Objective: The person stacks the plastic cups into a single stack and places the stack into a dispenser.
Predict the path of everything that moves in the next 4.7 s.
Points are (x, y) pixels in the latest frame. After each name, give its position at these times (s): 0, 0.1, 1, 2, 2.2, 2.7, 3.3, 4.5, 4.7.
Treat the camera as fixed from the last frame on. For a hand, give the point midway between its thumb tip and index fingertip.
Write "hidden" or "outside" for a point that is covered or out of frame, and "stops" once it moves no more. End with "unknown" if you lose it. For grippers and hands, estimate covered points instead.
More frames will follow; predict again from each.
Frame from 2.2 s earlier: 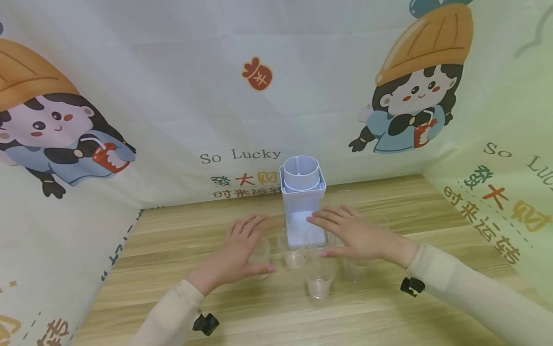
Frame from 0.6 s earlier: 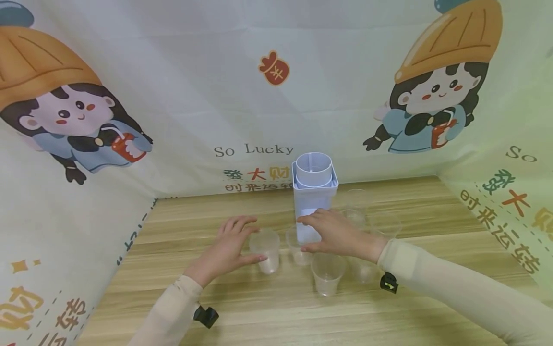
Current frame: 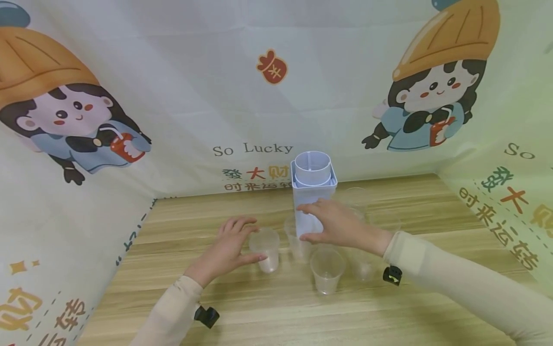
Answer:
clear plastic cup: (299, 237) (298, 235) (294, 223) (279, 216) (274, 217) (266, 221) (265, 231) (265, 245) (265, 246)
right hand: (292, 220) (292, 218) (286, 208) (271, 203) (267, 205) (259, 209) (257, 214) (256, 229) (255, 230)

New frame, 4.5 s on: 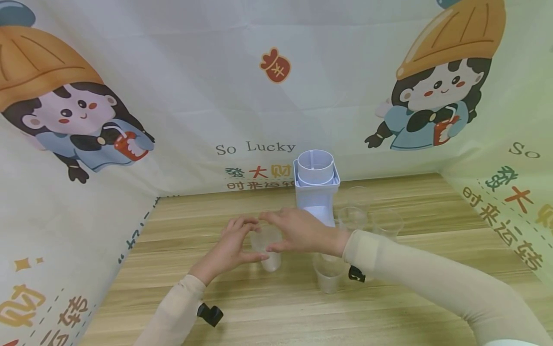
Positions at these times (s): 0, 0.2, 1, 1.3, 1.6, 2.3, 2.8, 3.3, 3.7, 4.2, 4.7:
right hand: (258, 228) (257, 229) (261, 226) (267, 222) (276, 222) (300, 234) (317, 253) (319, 255) (319, 256) (318, 256) (315, 253)

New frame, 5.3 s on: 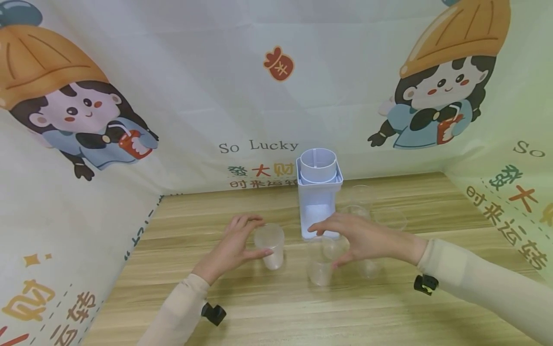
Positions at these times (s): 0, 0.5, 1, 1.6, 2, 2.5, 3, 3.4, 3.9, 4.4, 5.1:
clear plastic cup: (325, 259) (319, 249) (313, 239) (302, 228) (294, 224) (284, 220) (274, 220) (270, 220) (269, 229) (270, 236) (271, 243)
right hand: (311, 243) (307, 233) (301, 223) (291, 214) (283, 210) (275, 204) (264, 205) (260, 206) (259, 213) (259, 222) (260, 226)

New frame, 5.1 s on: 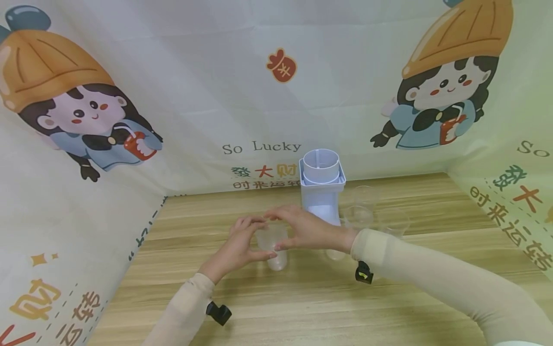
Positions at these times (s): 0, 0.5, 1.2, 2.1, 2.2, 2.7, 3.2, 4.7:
clear plastic cup: (335, 254) (335, 254) (335, 254) (335, 254) (335, 254) (342, 239) (340, 238) (335, 238)
right hand: (263, 227) (262, 229) (270, 226) (317, 221) (320, 222) (326, 224) (326, 224) (320, 222)

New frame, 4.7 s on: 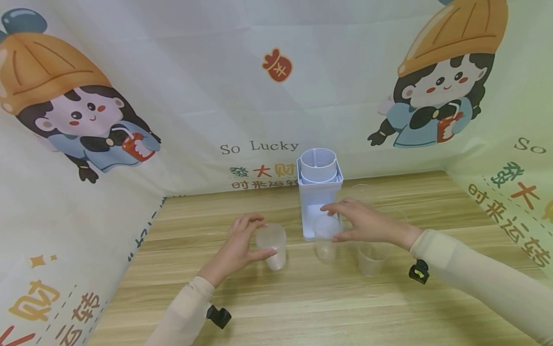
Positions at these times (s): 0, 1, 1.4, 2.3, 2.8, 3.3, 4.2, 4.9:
clear plastic cup: (328, 236) (317, 234) (306, 231) (294, 214) (286, 209) (274, 214) (268, 219) (270, 233)
right hand: (318, 221) (304, 222) (296, 219) (288, 199) (280, 195) (267, 200) (262, 208) (263, 218)

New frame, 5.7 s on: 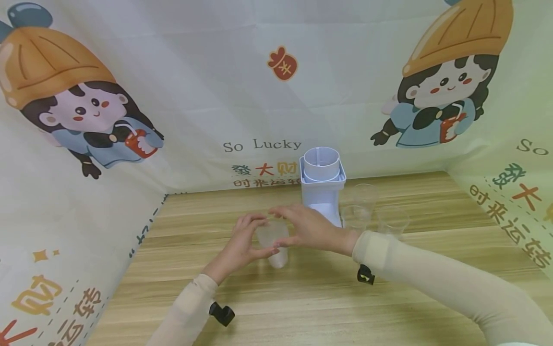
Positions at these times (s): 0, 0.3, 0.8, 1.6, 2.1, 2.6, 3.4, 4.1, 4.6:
right hand: (266, 224) (266, 224) (267, 224) (286, 215) (307, 212) (328, 214) (360, 232) (364, 238) (364, 236)

